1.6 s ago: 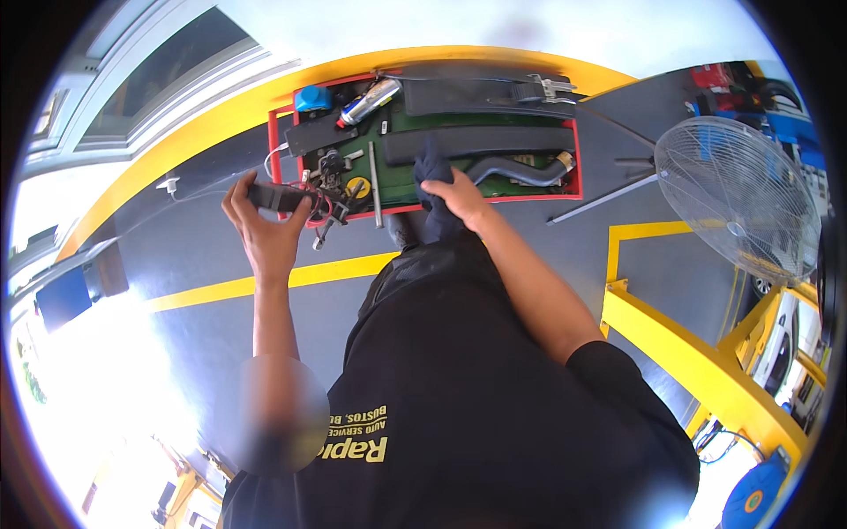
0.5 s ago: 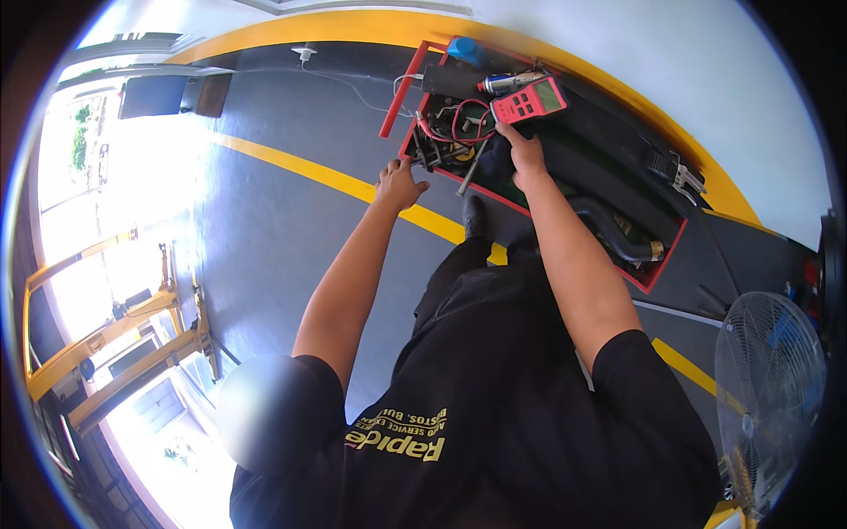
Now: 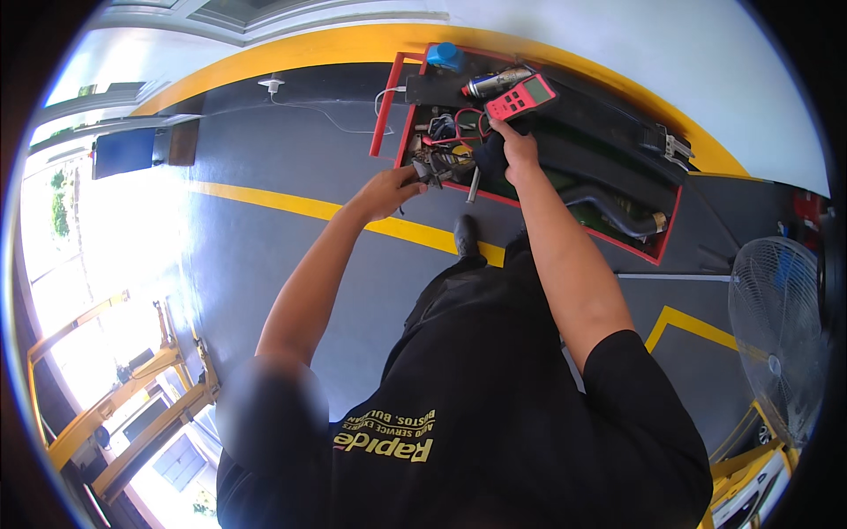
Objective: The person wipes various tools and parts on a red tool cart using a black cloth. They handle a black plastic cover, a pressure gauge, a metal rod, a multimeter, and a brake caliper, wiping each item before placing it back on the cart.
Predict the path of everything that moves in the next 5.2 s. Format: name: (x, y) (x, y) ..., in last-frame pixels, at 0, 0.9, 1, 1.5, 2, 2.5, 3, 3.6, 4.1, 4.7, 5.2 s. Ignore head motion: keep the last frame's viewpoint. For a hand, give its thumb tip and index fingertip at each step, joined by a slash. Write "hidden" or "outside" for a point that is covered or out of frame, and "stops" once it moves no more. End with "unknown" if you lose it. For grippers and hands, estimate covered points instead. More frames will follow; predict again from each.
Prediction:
black cloth: (492, 155) (505, 156) (520, 156) (394, 200) (599, 207) (539, 197) (522, 287) (585, 249) (557, 181) (570, 187) (539, 157)
red and black multimeter with leads: (520, 99) (502, 111) stops
dark metal brake caliper spreader tool: (434, 167) (342, 163) (333, 168) (366, 259) (446, 196) (487, 224) (516, 249) (546, 232) (527, 230) (519, 195) (528, 201)
left hand: (423, 186)/(413, 186) (325, 183)/(352, 192) (316, 190)/(345, 199) (353, 216)/(372, 233) (395, 213)/(419, 236) (502, 203)/(499, 212) (513, 242)/(539, 198) (526, 229)/(533, 205) (543, 211)/(533, 201) (525, 176)/(521, 185) (503, 191)/(516, 199)
right hand: (492, 118)/(500, 116) (490, 139)/(501, 143) (505, 154)/(514, 155) (402, 244)/(409, 189) (612, 214)/(630, 174) (514, 230)/(551, 183) (537, 276)/(509, 240) (615, 250)/(599, 231) (560, 170)/(569, 169) (571, 187)/(579, 174) (552, 173)/(555, 151)

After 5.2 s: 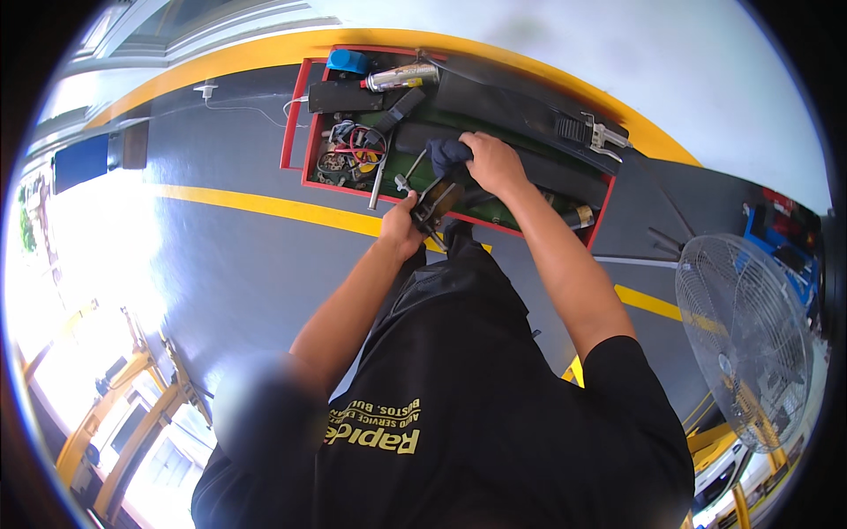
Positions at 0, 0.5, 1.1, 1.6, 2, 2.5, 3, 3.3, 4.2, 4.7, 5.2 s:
black cloth: (447, 153) (443, 149) (459, 147) (439, 192) (439, 189) (471, 186) (487, 218) (476, 225) (124, 321) (266, 274) (310, 203)
red and black multimeter with leads: (401, 108) (401, 108) (401, 108) (401, 108) (401, 108) (401, 108) (419, 97) (354, 100) (47, 320) (56, 365) hidden
dark metal brake caliper spreader tool: (434, 201) (434, 205) (439, 194) (413, 202) (409, 198) (421, 187) stops
left hand: (411, 191)/(426, 197) (411, 194)/(424, 198) (419, 175)/(424, 176) (410, 194)/(409, 188) (400, 202)/(398, 184) (374, 176)/(379, 163) (422, 121)/(404, 96) (347, 131)/(346, 104) (51, 360)/(43, 308) (58, 387)/(44, 365) unknown
right hand: (460, 170)/(466, 145) (461, 166)/(457, 132) (469, 166)/(472, 134) (449, 213)/(456, 184) (444, 210)/(456, 185) (464, 206)/(484, 188) (479, 218)/(491, 204) (481, 225)/(505, 193) (126, 345)/(126, 323) (279, 286)/(259, 269) (326, 222)/(298, 190)

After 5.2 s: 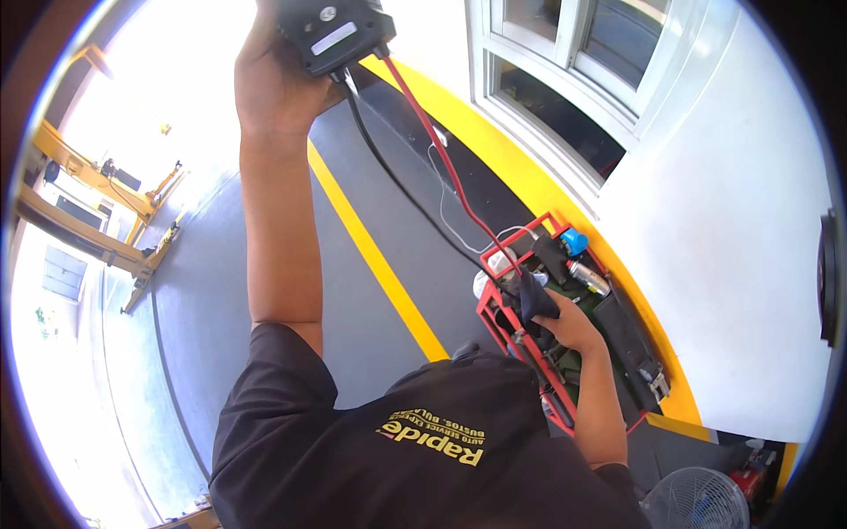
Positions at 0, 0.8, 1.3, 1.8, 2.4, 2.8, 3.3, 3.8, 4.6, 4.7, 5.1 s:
black cloth: (536, 303) (450, 285) (623, 160) (591, 124) (711, 306) (666, 291) (692, 398) (654, 468) (613, 430) stops
red and black multimeter with leads: (331, 26) (381, 16) (599, 92) (583, 50) (710, 244) (709, 283) (680, 365) (671, 441) (621, 400) stops
left hand: outside outside (508, 77)/(535, 40) (511, 79)/(564, 61) (661, 261)/(672, 233) (645, 251)/(665, 260) (683, 322)/(659, 363) (571, 350)/(572, 341) (560, 276)/(555, 272) (563, 270)/(556, 267) (552, 278)/(539, 286)
right hand: (536, 321)/(534, 289) (444, 290)/(444, 281) (537, 189)/(614, 93) (540, 134)/(602, 58) (724, 278)/(723, 243) (651, 282)/(698, 262) (722, 398)/(711, 377) (687, 462)/(680, 456) (636, 409)/(632, 414) (634, 409)/(631, 414) (628, 409)/(629, 420)

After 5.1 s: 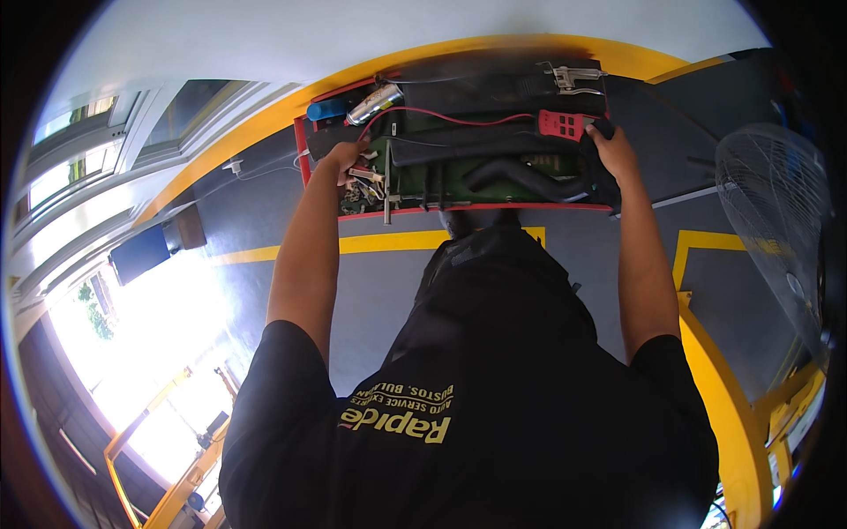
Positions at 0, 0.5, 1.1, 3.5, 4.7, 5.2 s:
black cloth: (600, 165) (606, 161) (608, 169) (418, 192) (389, 221) (391, 256)
silver three-jaw filter wrench: hidden hidden (350, 167) (387, 167) (384, 200) (348, 219)
left hand: (368, 137)/(372, 153) (357, 128)/(363, 123) (387, 156)/(390, 160) (346, 215)/(346, 200) (331, 195)/(381, 182) (287, 182)/(315, 222)
right hand: (587, 127)/(609, 128) (597, 127)/(603, 127) (599, 131)/(613, 128) (420, 158)/(409, 144) (391, 235)/(388, 182) (387, 276)/(375, 227)

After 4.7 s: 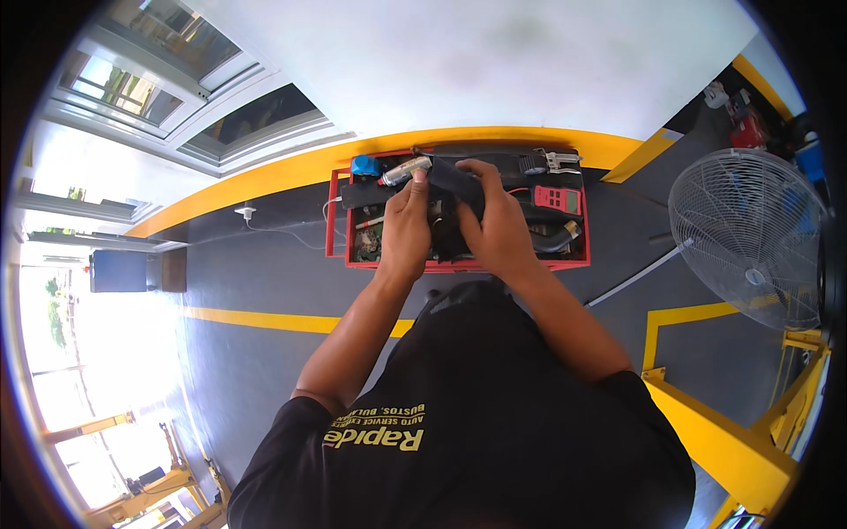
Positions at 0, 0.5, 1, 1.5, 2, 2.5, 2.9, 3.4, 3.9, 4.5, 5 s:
black cloth: (453, 198) (464, 204) (446, 215) (561, 139) (466, 198) (481, 184) (464, 210) (468, 197) stops
silver three-jaw filter wrench: (430, 209) (403, 212) (417, 221) (429, 229) (457, 230) (451, 219) (440, 237) (454, 221) (446, 216) (448, 224) (447, 226)
left hand: (416, 170)/(442, 181) (382, 154)/(399, 185) (435, 202)/(455, 204) (428, 200)/(472, 202) (440, 199)/(474, 204) (432, 195)/(457, 201) (431, 189)/(461, 206) (410, 184)/(459, 212) (402, 196)/(455, 199) (409, 186)/(464, 185) (410, 192)/(456, 191)
right hand: (451, 210)/(459, 169) (458, 219)/(455, 184) (445, 205)/(450, 187) (575, 115)/(560, 115) (477, 207)/(467, 176) (495, 183)/(488, 144) (469, 218)/(454, 176) (465, 197)/(456, 181) (479, 185)/(472, 163) (471, 196)/(465, 174) (474, 193)/(478, 178)

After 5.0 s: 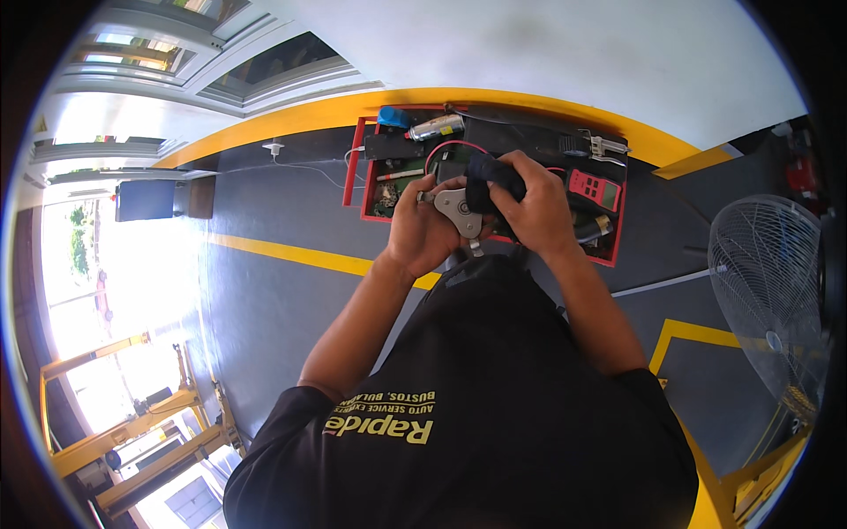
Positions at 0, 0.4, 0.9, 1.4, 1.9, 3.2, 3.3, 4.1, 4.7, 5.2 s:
black cloth: (492, 188) (503, 195) (471, 217) (470, 219) (478, 208) (539, 258) (542, 265) (557, 262) (495, 202) (366, 269)
silver three-jaw filter wrench: (458, 212) (461, 193) (427, 195) (428, 193) (438, 198) (391, 178) (394, 174) (390, 189) (386, 188) hidden
left hand: (422, 169)/(474, 174) (418, 198)/(453, 165) (440, 219)/(430, 166) (423, 220)/(433, 157) (458, 210)/(450, 174) (413, 180)/(386, 178) (414, 178)/(386, 173) (406, 191)/(383, 171) (420, 223)/(431, 218) (329, 264)/(354, 247)
right hand: (493, 181)/(501, 164) (501, 176)/(509, 165) (474, 210)/(472, 185) (470, 220)/(461, 190) (467, 215)/(476, 195) (534, 244)/(551, 227) (537, 250)/(556, 233) (554, 246)/(570, 231) (523, 176)/(495, 178) (348, 220)/(334, 197)

